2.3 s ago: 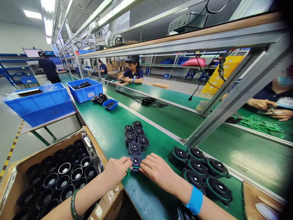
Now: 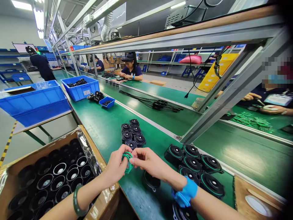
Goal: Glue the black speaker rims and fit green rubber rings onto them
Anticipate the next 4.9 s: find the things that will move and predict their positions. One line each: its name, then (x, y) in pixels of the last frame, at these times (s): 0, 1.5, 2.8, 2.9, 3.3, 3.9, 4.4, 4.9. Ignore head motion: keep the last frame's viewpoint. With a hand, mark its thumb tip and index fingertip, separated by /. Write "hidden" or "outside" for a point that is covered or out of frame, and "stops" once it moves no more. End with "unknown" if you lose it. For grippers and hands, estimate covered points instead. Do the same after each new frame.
bunch of green rubber rings: (127, 162) (121, 155) (91, 148) (94, 146) (129, 147) (133, 147) (137, 145) (136, 150)
left hand: (128, 159)/(131, 154) (124, 150)/(128, 148) (98, 134)/(102, 139) (101, 133)/(106, 137) (133, 141)/(136, 141) (133, 142)/(138, 140) (137, 141)/(134, 139) (134, 144)/(139, 143)
right hand: (126, 161)/(133, 163) (136, 153)/(134, 148) unknown

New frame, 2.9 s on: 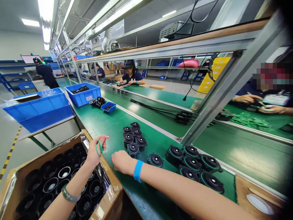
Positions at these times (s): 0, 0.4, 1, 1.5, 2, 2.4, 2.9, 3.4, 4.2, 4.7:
bunch of green rubber rings: (99, 148) (131, 149) (135, 150) (139, 147) (138, 152) (125, 158) (129, 153) (122, 147) (120, 152) (122, 153)
black round speaker: (133, 149) (133, 149) hidden hidden hidden (134, 148) (145, 161) stops
black round speaker: (129, 139) (129, 139) (129, 139) (129, 139) (129, 139) (129, 139) (129, 139) (128, 138) (129, 146) (131, 147)
left hand: (105, 135)/(109, 139) (134, 143)/(138, 143) (135, 145)/(139, 142) (139, 143)/(136, 141) (136, 146)/(140, 146) (129, 152)/(130, 150) (133, 142)/(134, 150) (126, 143)/(125, 137) (126, 150)/(127, 144) (127, 150)/(128, 147)
right hand: (113, 163)/(115, 162) (139, 135)/(142, 138) (146, 141)/(141, 138) (146, 145)/(145, 147) (147, 147)/(147, 151) (138, 143)/(134, 140) (132, 145)/(133, 146) (127, 130)/(128, 131) (133, 143)/(128, 142) (134, 148)/(134, 149)

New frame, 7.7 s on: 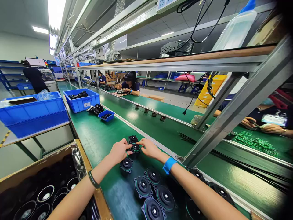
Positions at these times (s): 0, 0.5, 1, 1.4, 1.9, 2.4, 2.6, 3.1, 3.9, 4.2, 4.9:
left hand: (131, 153)/(133, 148) (131, 153)/(130, 149) (132, 153)/(129, 151) (135, 155)/(132, 154) (131, 136)/(131, 138) (126, 141)/(128, 140) (128, 142)/(131, 140) (132, 142)/(130, 140) (133, 145)/(131, 143) (130, 137)/(129, 136) (122, 148)/(123, 142)
right hand: (136, 146)/(136, 144) (138, 151)/(135, 147) (137, 153)/(140, 154) (133, 155)/(136, 155) (130, 143)/(132, 145) (131, 133)/(132, 132) (132, 135)/(133, 134) (136, 142)/(137, 141) (134, 144)/(135, 143) (129, 138)/(131, 138) (124, 142)/(125, 140)

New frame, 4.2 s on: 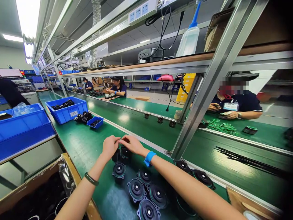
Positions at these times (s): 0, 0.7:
left hand: (120, 141)/(120, 140) (114, 154)/(114, 148)
right hand: (120, 143)/(122, 142) (115, 148)/(116, 146)

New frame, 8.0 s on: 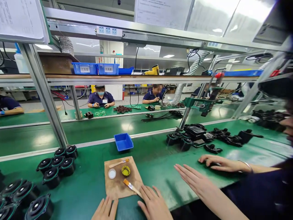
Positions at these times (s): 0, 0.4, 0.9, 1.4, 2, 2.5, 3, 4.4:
black round speaker: (53, 177) (53, 177) (53, 177) (53, 177) (53, 177) (57, 176) (105, 184) hidden
black round speaker: (68, 167) (68, 167) (68, 167) (68, 167) (68, 167) (73, 171) (119, 182) (153, 172)
small empty blue tray: (124, 142) (124, 142) (124, 142) (124, 142) (124, 142) (124, 142) (124, 142) (72, 150)
brown cardboard sheet: (123, 177) (150, 161) (154, 142) (152, 144) stops
wooden-handled glue brush: (133, 188) (160, 170) (162, 147) (161, 151) stops
small yellow glue cup: (126, 172) (152, 158) (156, 140) (153, 141) stops
white round lid: (112, 174) (140, 158) (146, 140) (144, 142) stops
thin wooden brush: (119, 163) (145, 151) (150, 135) hidden hidden (146, 137) stops
right hand: (138, 202)/(137, 189) (168, 178)/(163, 171) (165, 150)/(163, 147) (107, 159)/(104, 150) (51, 159)/(56, 152) (57, 161)/(61, 155) (104, 165)/(103, 157) (70, 154)/(75, 149)

